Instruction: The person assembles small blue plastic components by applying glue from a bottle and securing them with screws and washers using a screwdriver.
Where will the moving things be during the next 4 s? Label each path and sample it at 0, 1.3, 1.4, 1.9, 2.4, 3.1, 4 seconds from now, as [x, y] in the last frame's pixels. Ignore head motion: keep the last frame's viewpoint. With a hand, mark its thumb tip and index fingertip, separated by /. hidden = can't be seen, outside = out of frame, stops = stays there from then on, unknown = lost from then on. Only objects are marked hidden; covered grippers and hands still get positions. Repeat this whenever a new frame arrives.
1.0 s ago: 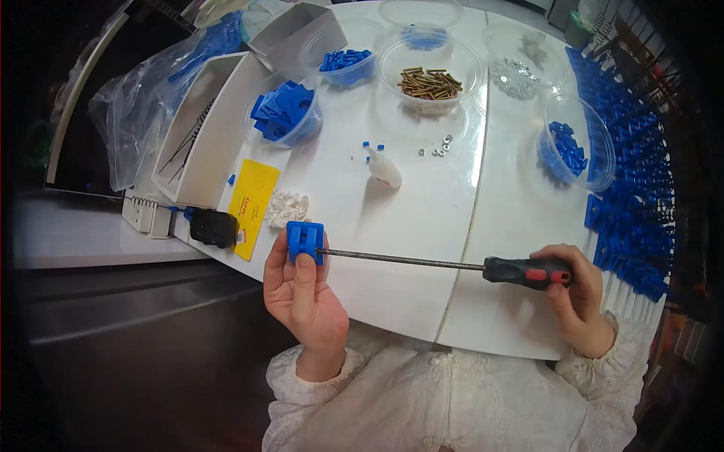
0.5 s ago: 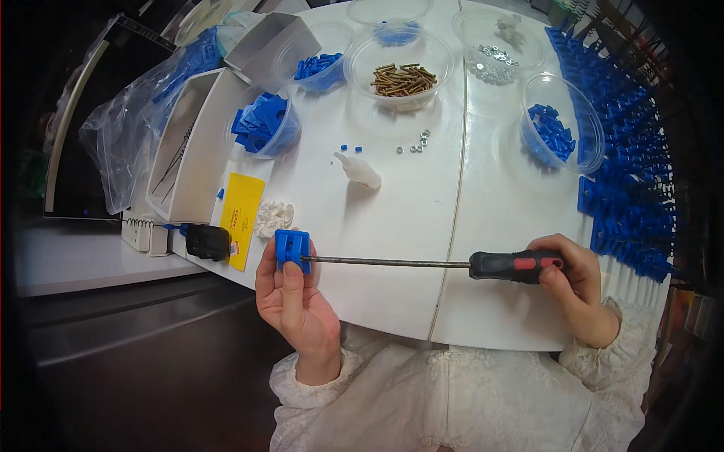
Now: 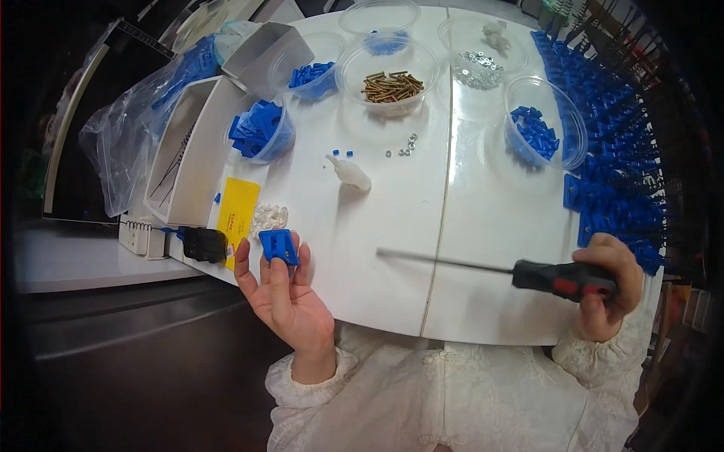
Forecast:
blue plastic hinged bracket: [278, 246] [379, 279] [378, 275] [385, 284] [407, 292] [389, 287] [392, 279]
screwdriver with black and red handle: [509, 271] [515, 197] stops
left hand: [274, 262]/[245, 241] [390, 309]/[371, 242] [384, 304]/[368, 240] [382, 299]/[380, 247] [400, 305]/[411, 263] [392, 302]/[389, 251] [401, 289]/[395, 255]
right hand: [572, 296]/[578, 251] [414, 314]/[392, 294] [412, 315]/[391, 296] [420, 310]/[397, 290] [426, 300]/[419, 294] [415, 311]/[398, 284] [397, 263]/[395, 256]

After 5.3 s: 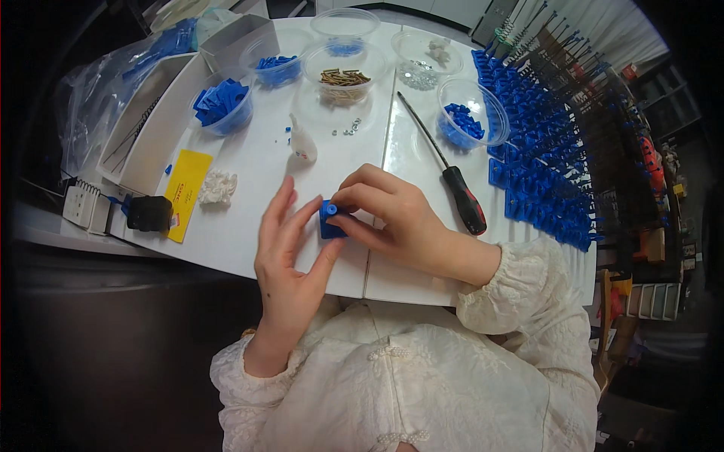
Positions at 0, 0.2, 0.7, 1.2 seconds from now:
right hand: [342, 222]/[337, 208] [352, 220]/[340, 209] [336, 226]/[322, 214] [338, 223]/[330, 213]

